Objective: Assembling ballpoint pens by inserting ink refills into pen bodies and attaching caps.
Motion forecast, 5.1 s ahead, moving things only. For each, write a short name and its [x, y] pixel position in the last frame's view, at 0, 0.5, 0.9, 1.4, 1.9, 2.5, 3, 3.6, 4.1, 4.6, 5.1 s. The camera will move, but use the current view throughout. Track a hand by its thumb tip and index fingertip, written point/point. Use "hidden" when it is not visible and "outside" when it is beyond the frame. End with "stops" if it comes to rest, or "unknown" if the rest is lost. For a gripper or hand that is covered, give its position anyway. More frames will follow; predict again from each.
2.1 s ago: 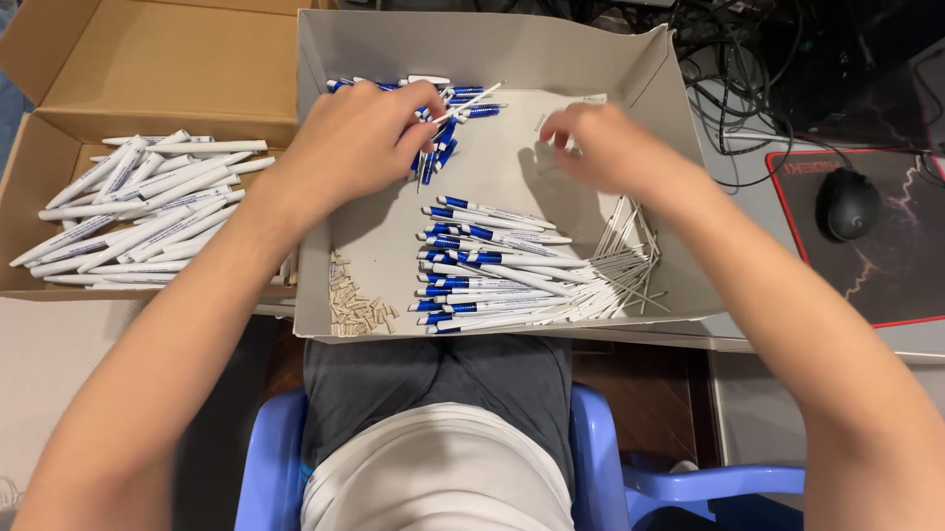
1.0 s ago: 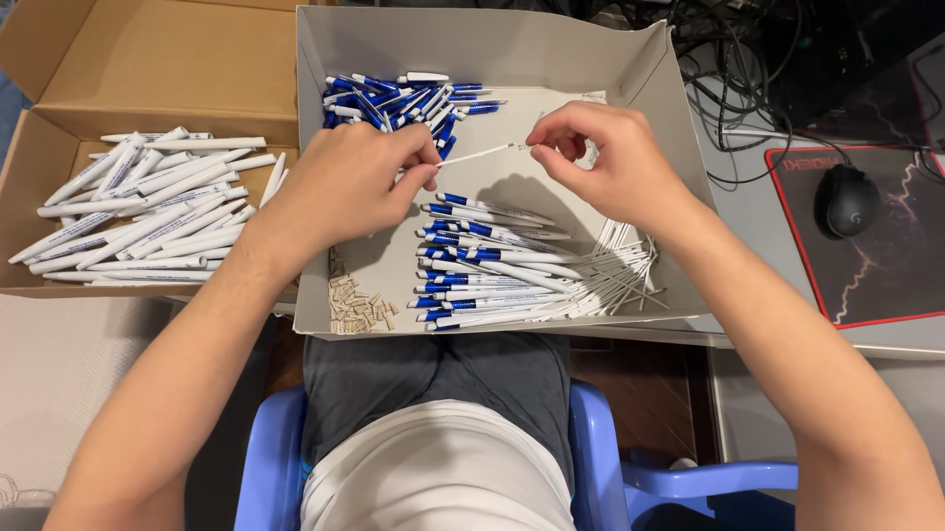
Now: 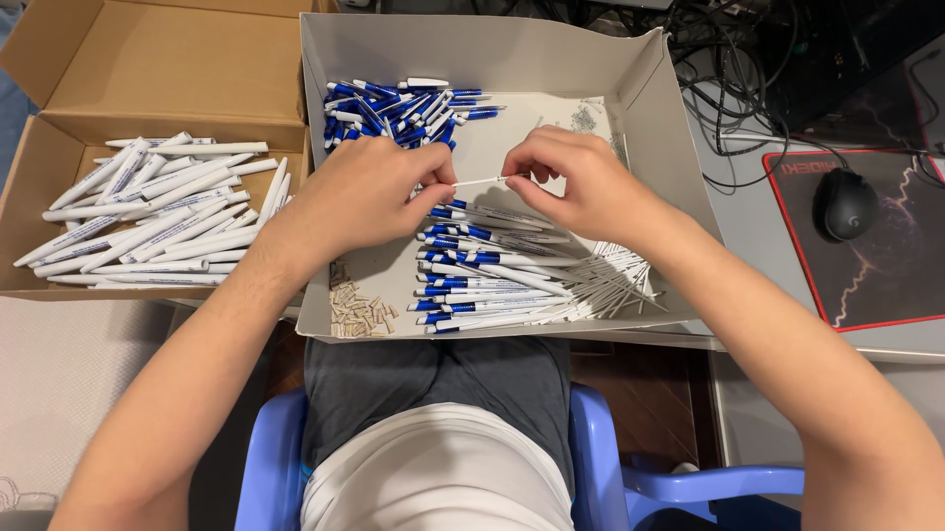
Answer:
thin white ink refill: [471, 183] [474, 189] [480, 157] [520, 145] [519, 154] [520, 157] [513, 151] [494, 180] [485, 179] hidden hidden
white pen barrel: [208, 148] [208, 148] [208, 148] [208, 148] [208, 148] [246, 142] [429, 165] [447, 197] [449, 199] [421, 175] [414, 157]
left hand: [438, 185]/[436, 192] [438, 186]/[433, 201] [441, 187]/[441, 189] [446, 176]/[448, 171] [248, 111]/[255, 122] [255, 147]/[237, 145] [438, 167]/[428, 163] [444, 197]/[448, 191] [450, 202]/[457, 189] [436, 160]/[455, 107] [424, 150]/[445, 119]
right hand: [513, 177]/[508, 178] [510, 178]/[509, 193] [508, 169]/[490, 152] [513, 157]/[507, 171] [525, 163]/[519, 167] [527, 164]/[518, 166] [528, 142]/[509, 143] [508, 172]/[501, 173] [505, 175]/[474, 168] [485, 156]/[470, 155] [459, 171]/[451, 159]

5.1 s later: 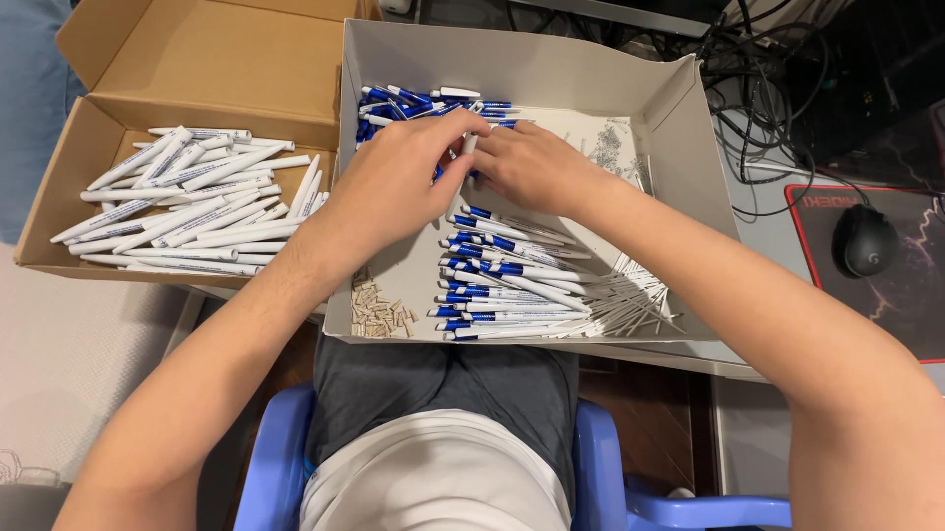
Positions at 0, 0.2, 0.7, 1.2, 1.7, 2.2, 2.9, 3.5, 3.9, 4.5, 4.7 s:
white pen barrel: [462, 165] [465, 158] [456, 135] [436, 108] [412, 171] [387, 232] [507, 187] [490, 162] [502, 171] stops
blue pen cap with white clip: hidden hidden [481, 152] hidden hidden hidden [532, 187] [522, 153] [530, 166] stops
small beige click plunger: hidden hidden hidden hidden hidden hidden hidden [584, 145] [567, 165] [563, 155] [558, 166]
left hand: [463, 158]/[487, 130] [464, 161]/[491, 134] [458, 139]/[475, 120] [436, 125]/[465, 108] [445, 133]/[471, 119] [428, 120]/[452, 104] [521, 202]/[521, 195] [490, 152]/[504, 163] [496, 162]/[512, 168] [495, 165]/[509, 173] [494, 166]/[506, 176]
right hand: [487, 180]/[479, 167] [481, 176]/[477, 166] [498, 163]/[479, 156] [385, 250]/[375, 242] [369, 252]/[344, 230] [414, 245]/[422, 236] [508, 212]/[516, 192] [588, 153]/[580, 135] [575, 163]/[569, 152] [574, 160]/[563, 142] [564, 172]/[558, 156]

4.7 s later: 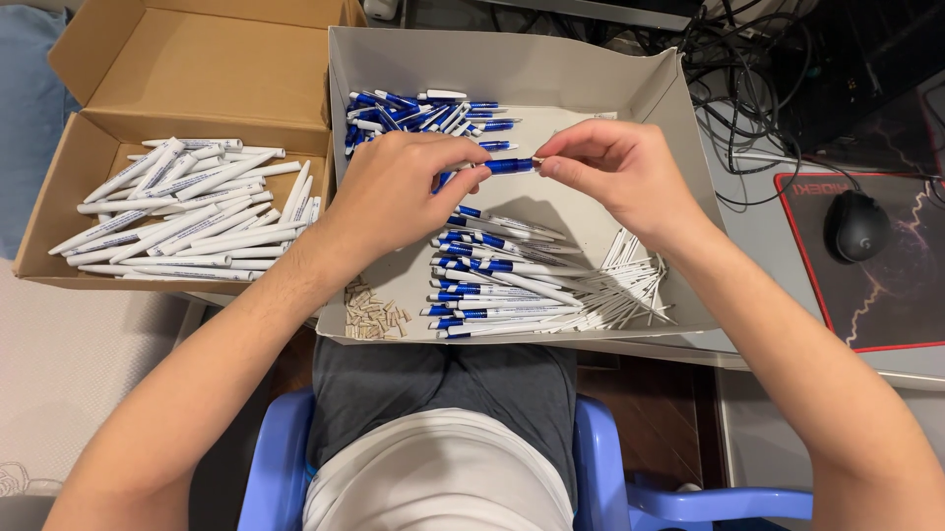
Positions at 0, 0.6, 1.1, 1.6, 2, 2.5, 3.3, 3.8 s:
white pen barrel: [458, 168] [459, 176] [460, 189] [464, 203] [469, 208] [479, 203] [460, 227] [462, 225]
blue pen cap with white clip: [509, 165] [512, 175] [507, 188] [508, 198] [511, 196] [530, 191] [509, 232] [509, 230]
left hand: [474, 165]/[486, 174] [480, 171]/[489, 186] [474, 187]/[483, 199] [478, 202]/[490, 211] [486, 214]/[499, 212] [469, 218]/[510, 178] [473, 231]/[482, 226] [470, 232]/[474, 224]
right hand: [543, 169]/[537, 153] [538, 180]/[539, 165] [536, 186]/[528, 181] [535, 193]/[517, 187] [528, 200]/[505, 185] [536, 199]/[501, 184] [514, 245]/[506, 229] [512, 240]/[502, 229]

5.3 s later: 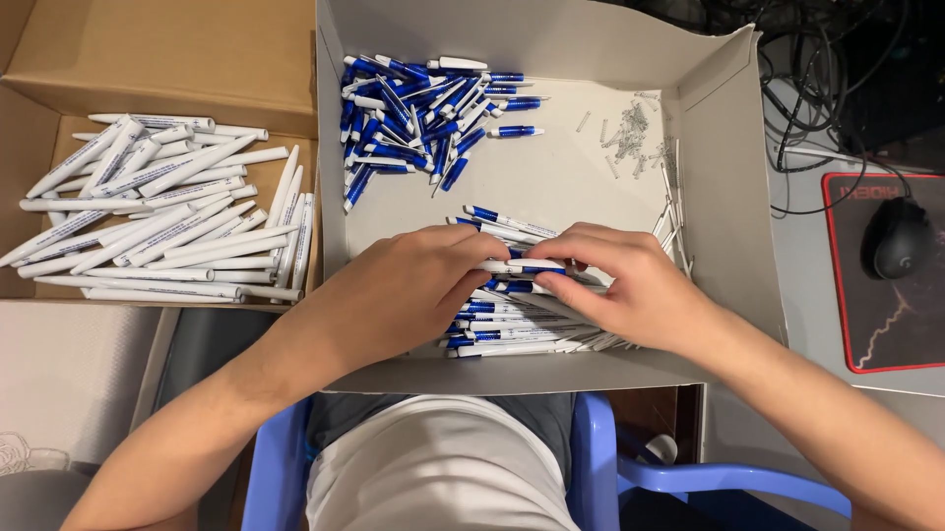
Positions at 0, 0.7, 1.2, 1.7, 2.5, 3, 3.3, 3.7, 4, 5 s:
left hand: [481, 272]/[497, 273] [480, 275]/[498, 273] [475, 268]/[495, 267] [482, 273]/[503, 268] [486, 275]/[523, 256] [489, 271]/[514, 266] [491, 271]/[512, 268] [496, 279]/[523, 261] [501, 266]/[524, 249] [488, 274]/[514, 255]
right hand: [539, 277]/[528, 263] [540, 278]/[530, 261] [548, 275]/[534, 256] [546, 277]/[529, 258] [549, 269]/[548, 241] [539, 288]/[525, 246] [550, 278]/[543, 259] [556, 258]/[547, 284] [553, 272]/[539, 242] [562, 264]/[546, 246]

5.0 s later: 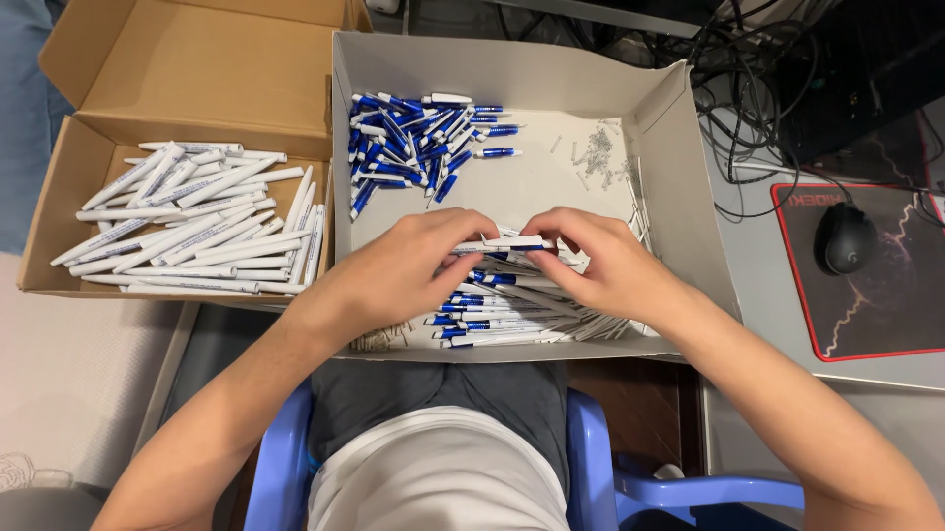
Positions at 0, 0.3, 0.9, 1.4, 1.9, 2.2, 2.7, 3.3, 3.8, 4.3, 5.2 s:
white pen barrel: [472, 248] [474, 244] [469, 257] [462, 259] [463, 261] [461, 262] [468, 265] [520, 243] [574, 217] [553, 243] [531, 305]
blue pen cap with white clip: [527, 245] [527, 247] [522, 255] [516, 258] [526, 259] [524, 257] [519, 264] [568, 152] [614, 116] [548, 169] [486, 288]
left hand: [474, 256]/[495, 241] [466, 247]/[495, 227] [464, 264]/[481, 251] [460, 268]/[476, 257] [459, 272]/[475, 258] [457, 270]/[472, 259] [462, 271]/[474, 261] [496, 248]/[492, 229] [435, 255]/[436, 264] [423, 251]/[425, 262] [413, 249]/[418, 262]
right hand: [537, 250]/[522, 234] [540, 244]/[535, 262] [541, 245]/[528, 253] [533, 253]/[529, 265] [530, 258]/[527, 263] [528, 263]/[520, 253] [534, 258]/[546, 289] [539, 192]/[558, 95] [599, 141]/[600, 70] [546, 200]/[549, 106] [498, 328]/[486, 309]

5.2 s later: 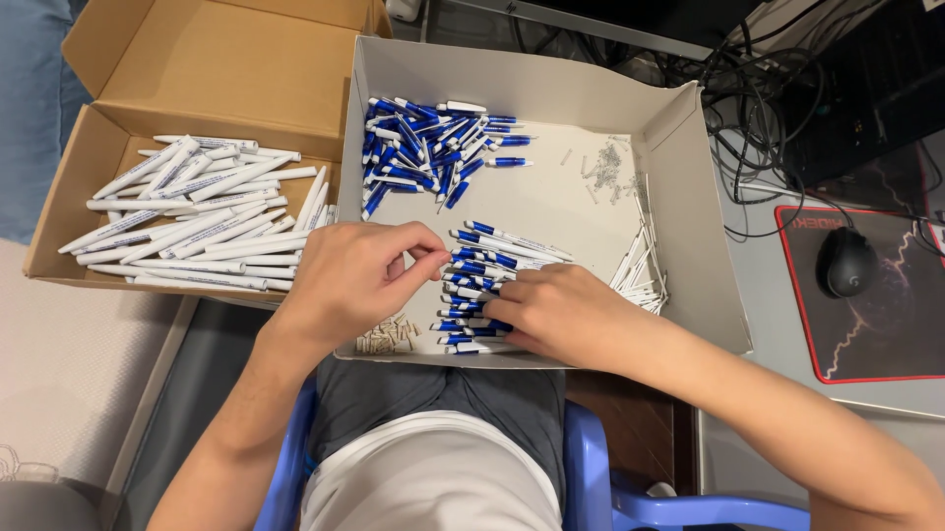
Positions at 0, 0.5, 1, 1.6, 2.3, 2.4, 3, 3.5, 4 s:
white pen barrel: [545, 312] [532, 342] [532, 342] [532, 342] hidden hidden hidden hidden hidden
blue pen cap with white clip: [502, 293] [470, 346] [470, 346] [470, 346] hidden hidden hidden hidden hidden
thin white ink refill: hidden hidden hidden [604, 264] [549, 196] [539, 206] [477, 173] [502, 198] [501, 201]
left hand: [430, 252]/[433, 265] [428, 252]/[432, 266] [428, 253]/[434, 265] [429, 254]/[435, 266] [538, 232]/[547, 180] [531, 218]/[504, 233] [453, 187]/[466, 184] [469, 200]/[476, 212] [469, 203]/[476, 217]
right hand: [506, 335]/[496, 316] [567, 265]/[553, 238] [623, 272]/[623, 268] [631, 251]/[625, 252] [576, 208]/[570, 191] [557, 214]/[547, 204] [572, 244]/[571, 244] [552, 189]/[546, 180] [545, 198]/[535, 194]

